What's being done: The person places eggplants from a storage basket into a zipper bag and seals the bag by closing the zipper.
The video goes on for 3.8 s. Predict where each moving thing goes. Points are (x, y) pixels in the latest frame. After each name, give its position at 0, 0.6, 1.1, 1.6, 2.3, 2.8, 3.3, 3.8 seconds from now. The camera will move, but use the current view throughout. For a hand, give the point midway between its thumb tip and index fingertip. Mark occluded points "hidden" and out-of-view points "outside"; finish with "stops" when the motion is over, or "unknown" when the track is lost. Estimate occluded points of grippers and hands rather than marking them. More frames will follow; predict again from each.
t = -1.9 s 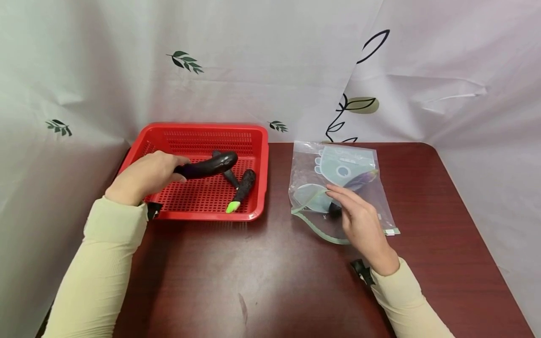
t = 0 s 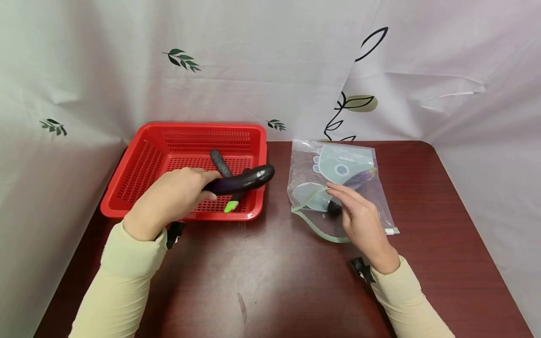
glossy dark purple eggplant: (236, 184) (252, 196) (265, 208) (279, 218) (290, 225) (298, 223) (305, 219) (310, 216)
left hand: (212, 192) (225, 204) (238, 218) (249, 227) (261, 237) (269, 236) (275, 232) (284, 230)

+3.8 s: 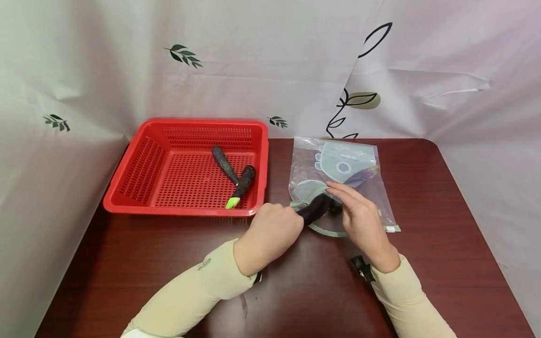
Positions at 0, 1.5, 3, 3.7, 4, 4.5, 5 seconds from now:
glossy dark purple eggplant: (311, 213) (323, 204) (329, 204) (332, 202) (333, 200) (335, 197) (337, 194)
left hand: (285, 227) (308, 223) (316, 216) (321, 213) (323, 212) (326, 207) (329, 205)

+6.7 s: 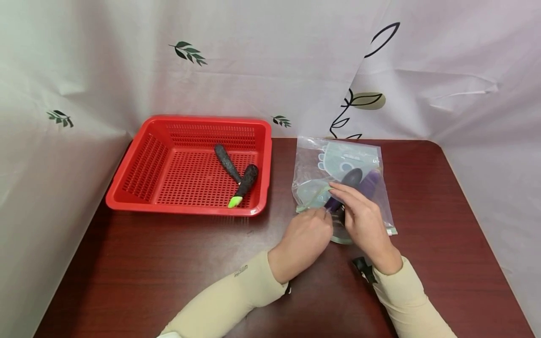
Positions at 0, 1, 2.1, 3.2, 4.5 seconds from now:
dark eggplant with bright green stem: (245, 186) (245, 186) (245, 186) (246, 185) (247, 173)
left hand: (322, 220) (286, 211) (248, 182) (240, 197) (232, 188)

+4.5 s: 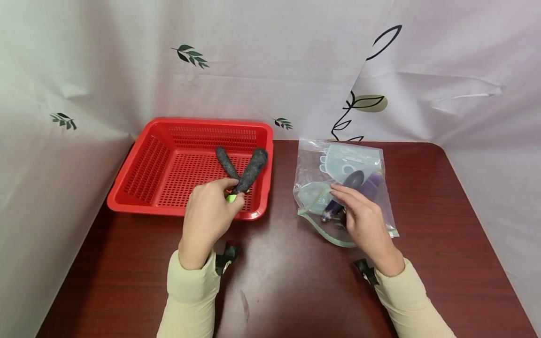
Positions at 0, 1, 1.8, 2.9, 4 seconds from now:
dark eggplant with bright green stem: (249, 176) (270, 191) (292, 214) (309, 221) (320, 211)
left hand: (233, 190) (255, 206) (273, 229) (292, 237) (308, 233)

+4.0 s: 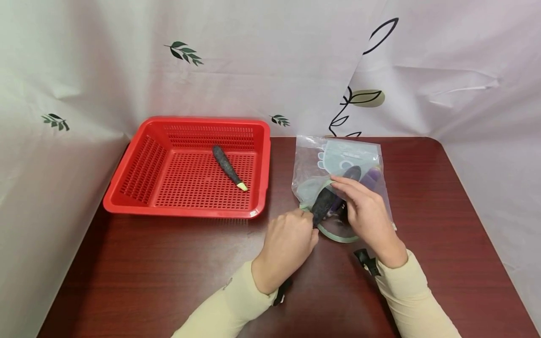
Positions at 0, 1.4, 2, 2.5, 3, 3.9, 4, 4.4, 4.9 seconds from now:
dark eggplant with bright green stem: (319, 208) (326, 200) (326, 196) (327, 194) (330, 190) stops
left hand: (307, 230) (316, 216) (323, 208) (326, 207) (328, 200) (331, 200) (330, 200) (330, 202) (330, 207)

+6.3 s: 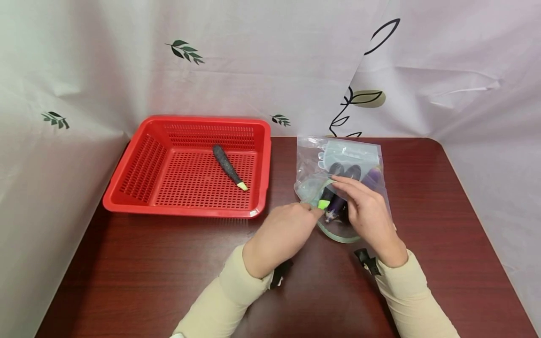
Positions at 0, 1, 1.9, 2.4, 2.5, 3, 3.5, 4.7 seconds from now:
slim dark eggplant with pale stem: (228, 168) (228, 168) (228, 168) (228, 168) (228, 168) (228, 168) (228, 165) (216, 159)
left hand: (312, 220) (274, 179) (238, 160) (240, 163) (239, 166) (236, 173) (237, 178) (217, 170)

